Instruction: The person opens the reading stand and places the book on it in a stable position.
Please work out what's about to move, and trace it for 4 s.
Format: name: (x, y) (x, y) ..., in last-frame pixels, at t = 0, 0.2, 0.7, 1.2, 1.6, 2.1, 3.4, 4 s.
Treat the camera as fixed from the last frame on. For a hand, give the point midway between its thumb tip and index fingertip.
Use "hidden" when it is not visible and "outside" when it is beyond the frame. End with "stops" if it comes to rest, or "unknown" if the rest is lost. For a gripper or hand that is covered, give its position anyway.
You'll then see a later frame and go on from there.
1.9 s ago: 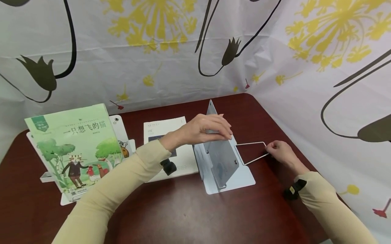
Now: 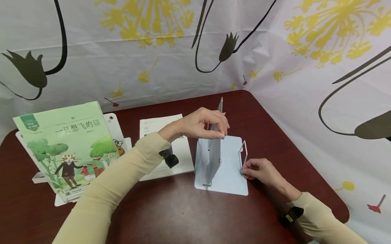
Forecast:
light blue metal reading stand: (215, 154) (215, 154) (214, 155) (216, 156) (217, 156) (218, 156) (223, 158) (223, 158)
left hand: (225, 138) (227, 138) (228, 139) (232, 141) (234, 142) (240, 145) (252, 151) (252, 151)
right hand: (246, 173) (246, 175) (242, 176) stops

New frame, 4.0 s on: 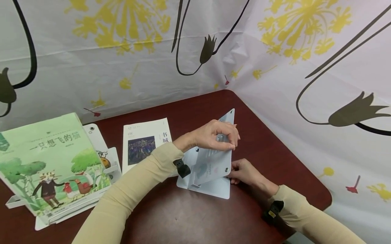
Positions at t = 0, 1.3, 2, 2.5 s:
left hand: (236, 148) (234, 126) (220, 123) (219, 123)
right hand: (229, 175) (230, 175) (216, 185) (216, 181)

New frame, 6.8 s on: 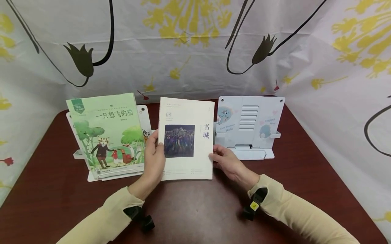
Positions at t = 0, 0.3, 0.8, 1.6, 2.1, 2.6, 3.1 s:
white book with dark cover picture: (186, 140) (186, 134) (232, 99) (258, 102) (253, 114) (249, 120) (250, 120)
left hand: (164, 135) (161, 130) (203, 103) (233, 104) (230, 117) (228, 123) (227, 125)
right hand: (212, 152) (215, 149) (263, 117) (282, 116) (278, 126) (276, 131) (275, 132)

